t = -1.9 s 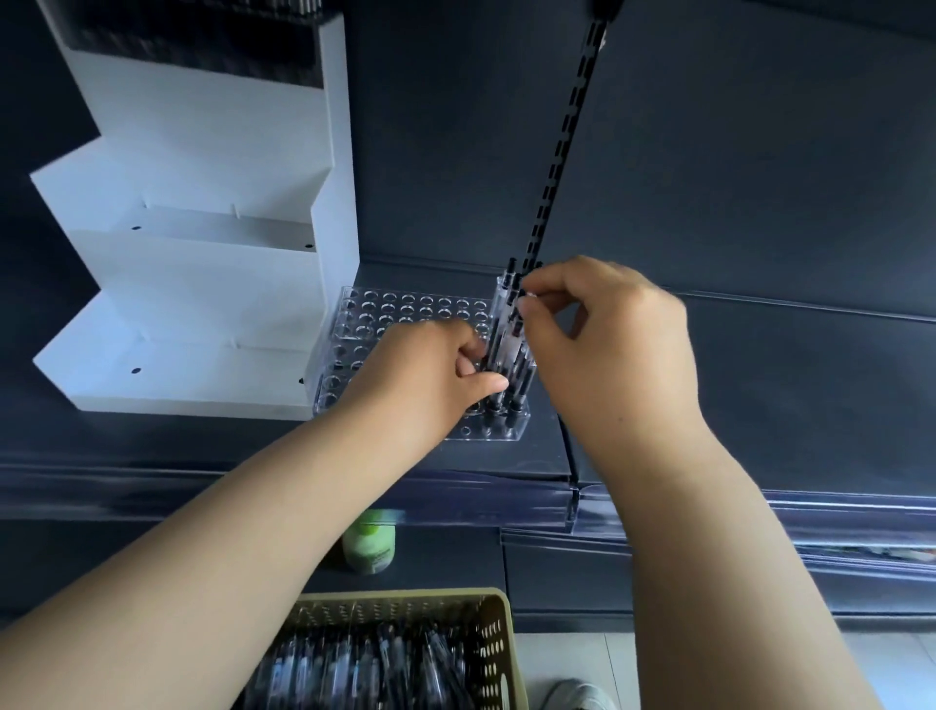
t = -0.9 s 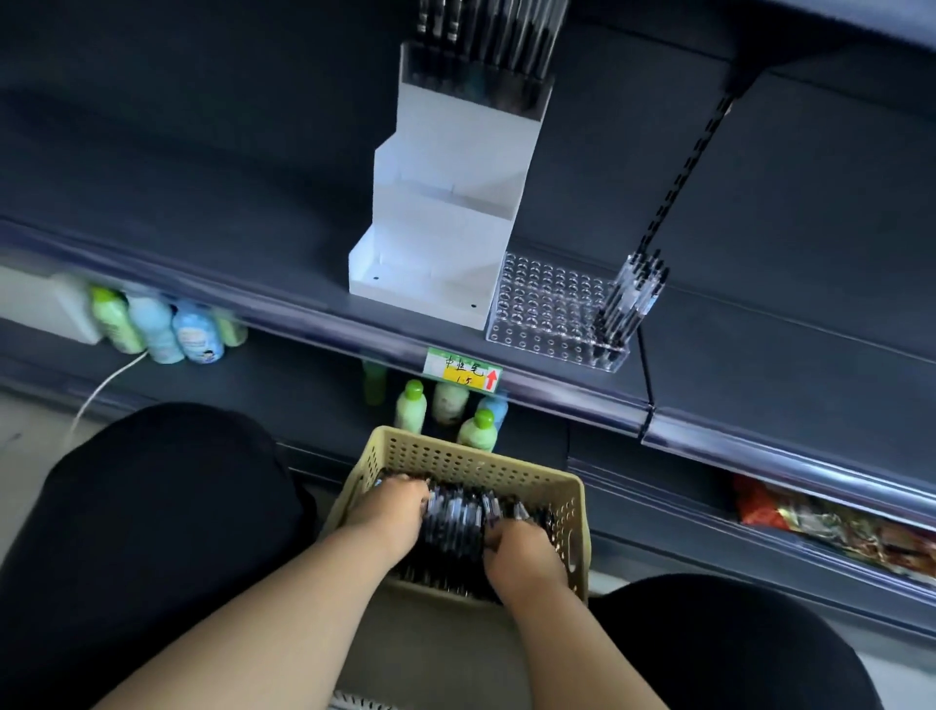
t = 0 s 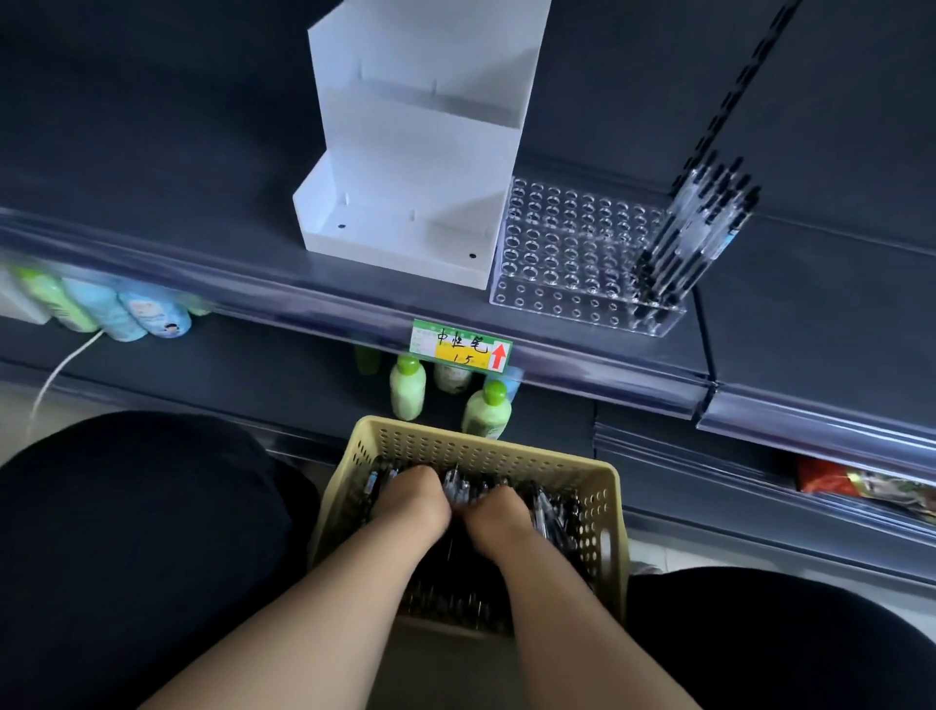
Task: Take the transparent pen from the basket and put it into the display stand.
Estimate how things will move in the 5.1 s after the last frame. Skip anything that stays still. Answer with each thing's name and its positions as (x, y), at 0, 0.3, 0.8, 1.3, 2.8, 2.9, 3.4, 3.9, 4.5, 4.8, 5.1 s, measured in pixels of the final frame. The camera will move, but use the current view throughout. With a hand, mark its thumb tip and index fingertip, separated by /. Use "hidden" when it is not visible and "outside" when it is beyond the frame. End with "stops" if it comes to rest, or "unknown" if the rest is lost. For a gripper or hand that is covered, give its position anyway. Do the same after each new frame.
transparent pen with black ends: hidden (452, 487) (470, 465) (502, 358) (590, 167) (608, 171) (671, 184) (660, 222) hidden hidden hidden
transparent pen with black ends: hidden hidden (507, 485) (661, 335) (662, 176) (665, 172) hidden hidden hidden hidden hidden
left hand: (429, 499)/(433, 497) (448, 495)/(445, 496) (473, 473)/(468, 456) (498, 349)/(513, 329) (595, 174)/(600, 145) (629, 173)/(625, 148) (680, 176)/(686, 159) (668, 216)/(673, 205) (569, 312)/(580, 288) (507, 386)/(520, 341) (461, 481)/(477, 446)
right hand: (452, 495)/(475, 509) (446, 505)/(450, 536) (493, 472)/(496, 473) (680, 298)/(671, 292) (697, 139)/(679, 141) (704, 135)/(687, 130) (745, 133)/(722, 126) (741, 138)/(716, 134) (643, 247)/(630, 252) (569, 366)/(558, 370) (488, 516)/(487, 509)

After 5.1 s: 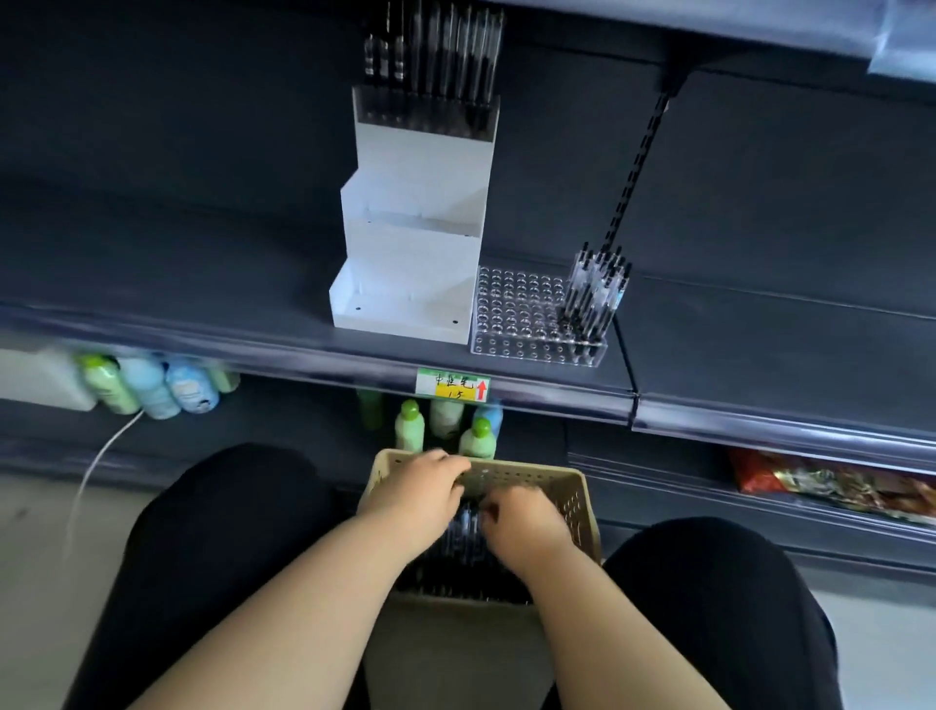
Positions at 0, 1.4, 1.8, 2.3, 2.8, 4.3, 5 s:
transparent pen with black ends: hidden (428, 487) (442, 454) (461, 406) (518, 232) (521, 241) (559, 260)
transparent pen with black ends: hidden (459, 503) (482, 480) (541, 435) (578, 240) (573, 263) (577, 263)
left hand: (462, 477)/(471, 455) (438, 521)/(427, 522) (454, 476)/(450, 468) (474, 420)/(469, 401) (527, 257)/(529, 224) (529, 238)/(522, 235) (568, 263)/(561, 249)
right hand: (485, 508)/(484, 508) (449, 528)/(465, 536) (471, 484)/(479, 493) (549, 416)/(544, 416) (590, 228)/(592, 212) (583, 261)/(586, 248) (590, 260)/(590, 251)

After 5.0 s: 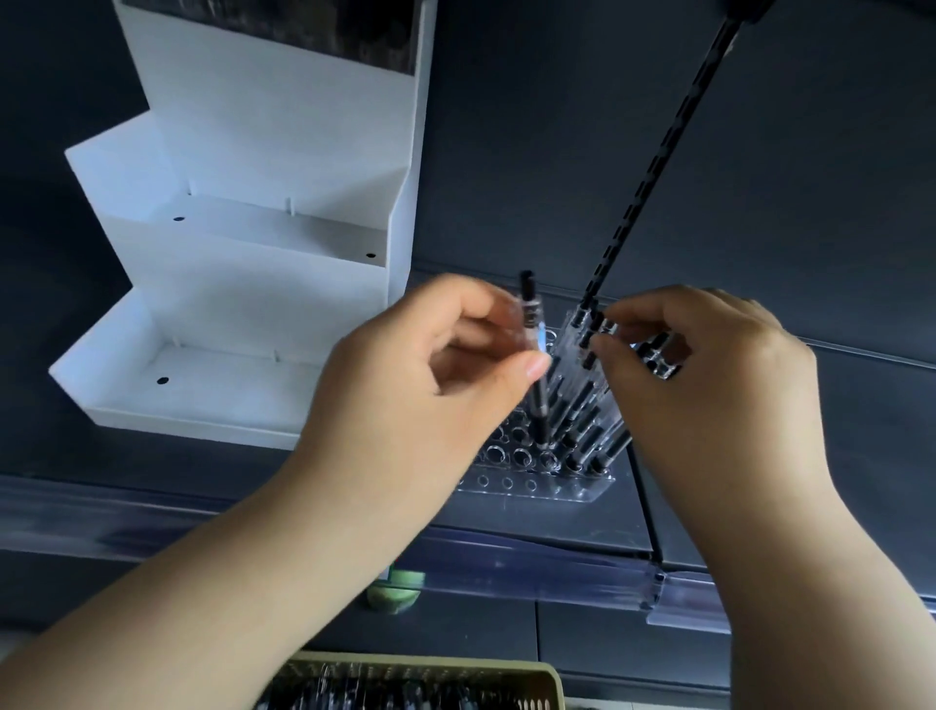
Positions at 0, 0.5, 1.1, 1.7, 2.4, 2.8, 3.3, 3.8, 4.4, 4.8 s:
transparent pen with black ends: (535, 359) (584, 415) (578, 410) hidden hidden hidden hidden hidden hidden hidden
left hand: (557, 366)/(541, 334) (598, 417)/(595, 402) (584, 419)/(580, 415) (466, 534)/(474, 476) outside outside outside outside outside outside
right hand: (597, 335)/(599, 317) (639, 334)/(625, 314) (650, 332)/(635, 310) (555, 513)/(539, 490) outside outside outside outside outside outside

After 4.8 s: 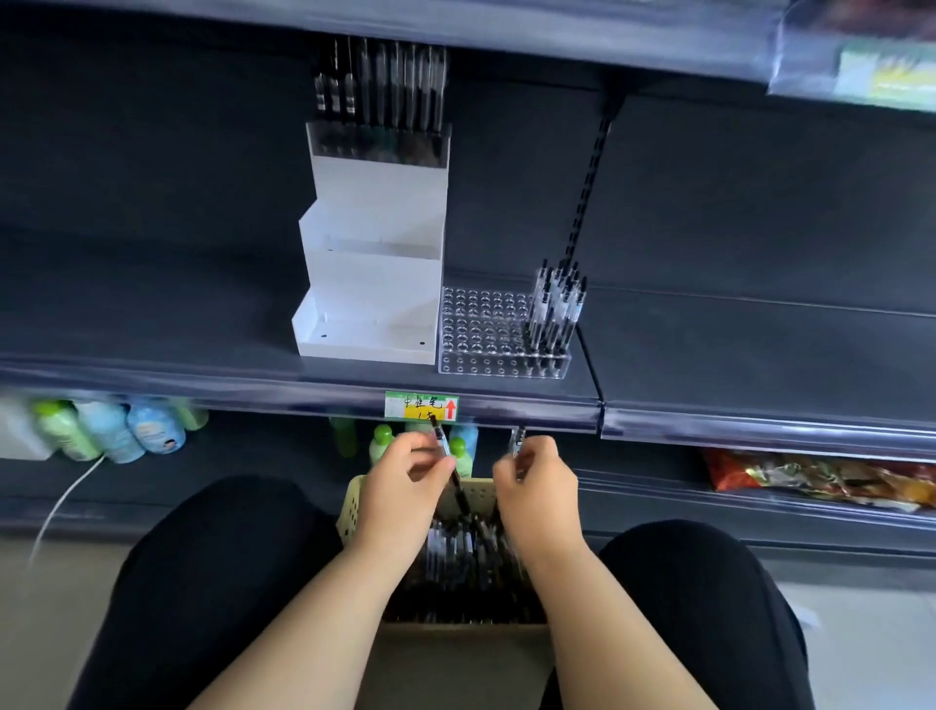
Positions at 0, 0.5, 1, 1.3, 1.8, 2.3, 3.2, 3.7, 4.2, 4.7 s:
transparent pen with black ends: (449, 463) (477, 300) (467, 257) (444, 280) (445, 282) (445, 283) (448, 268) (507, 260) (522, 301) (523, 301)
transparent pen with black ends: (516, 445) (563, 258) (539, 267) (530, 279) (533, 277) (532, 286) (526, 291) stops
left hand: (453, 457)/(445, 443) (483, 304)/(479, 285) (475, 264)/(472, 245) (398, 326)/(401, 312) unknown
right hand: (506, 453)/(514, 448) (586, 221)/(579, 222) (537, 232)/(537, 224) (527, 245)/(525, 238) (531, 242)/(529, 232) (530, 250)/(525, 239) (531, 242)/(542, 273) (541, 230)/(544, 262) (546, 232)/(545, 263) (556, 231)/(549, 256)

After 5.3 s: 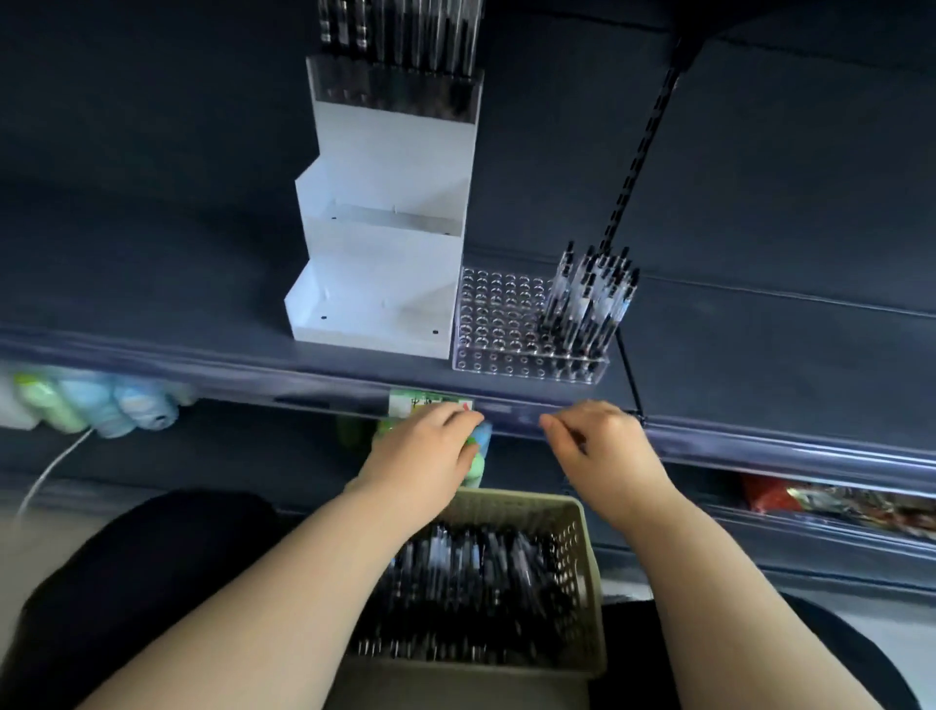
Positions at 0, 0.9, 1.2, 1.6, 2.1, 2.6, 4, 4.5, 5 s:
transparent pen with black ends: hidden hidden hidden (410, 547) (407, 530) (455, 466) (512, 268) (518, 274) (559, 288)
transparent pen with black ends: hidden hidden hidden hidden (445, 532) (510, 452) (563, 278) (559, 288) hidden
left hand: (478, 434)/(483, 401) (402, 575)/(408, 573) (417, 562)/(418, 569) (409, 577)/(389, 564) (413, 550)/(412, 548) (456, 436)/(454, 428) (524, 268)/(515, 256) (530, 272)/(518, 262) (571, 298)/(570, 283)
right hand: (543, 415)/(568, 453) (458, 582)/(448, 584) (450, 563)/(450, 568) (438, 570)/(452, 573) (430, 563)/(447, 556) (510, 427)/(507, 446) (564, 254)/(566, 232) (580, 269)/(570, 257) (594, 258)/(577, 250)

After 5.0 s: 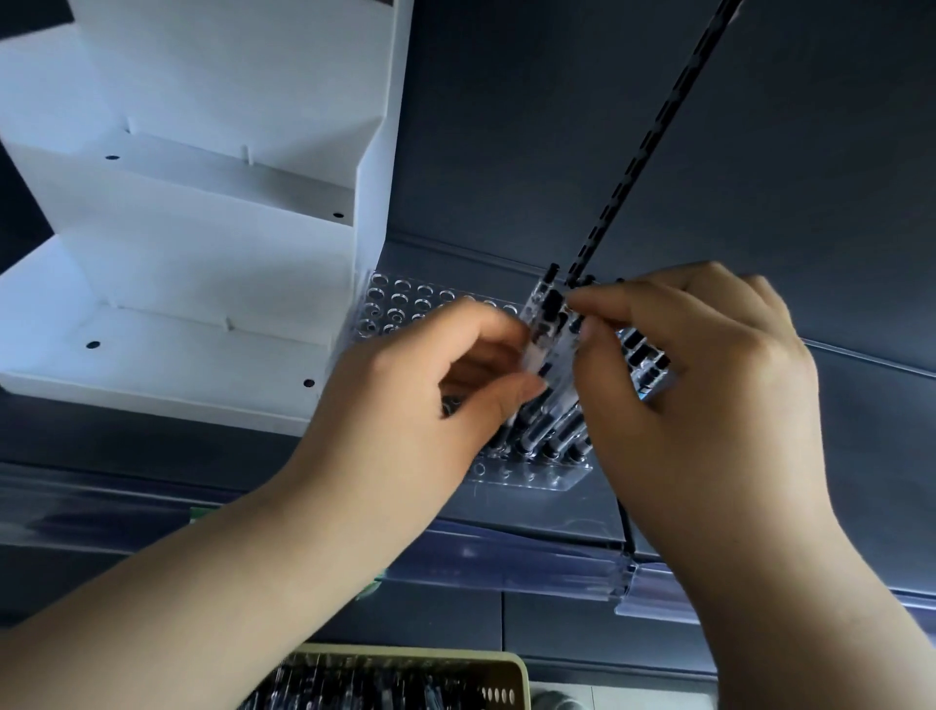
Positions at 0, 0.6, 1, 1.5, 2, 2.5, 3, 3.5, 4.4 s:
transparent pen with black ends: (526, 366) (516, 407) hidden hidden hidden hidden hidden hidden hidden
left hand: (548, 389)/(550, 363) (522, 427)/(523, 400) (477, 443)/(476, 390) (323, 679)/(340, 612) outside outside/(323, 693) outside outside outside
right hand: (604, 316)/(567, 288) (634, 308)/(598, 292) (608, 337)/(568, 311) (417, 669)/(411, 647) outside outside outside outside outside

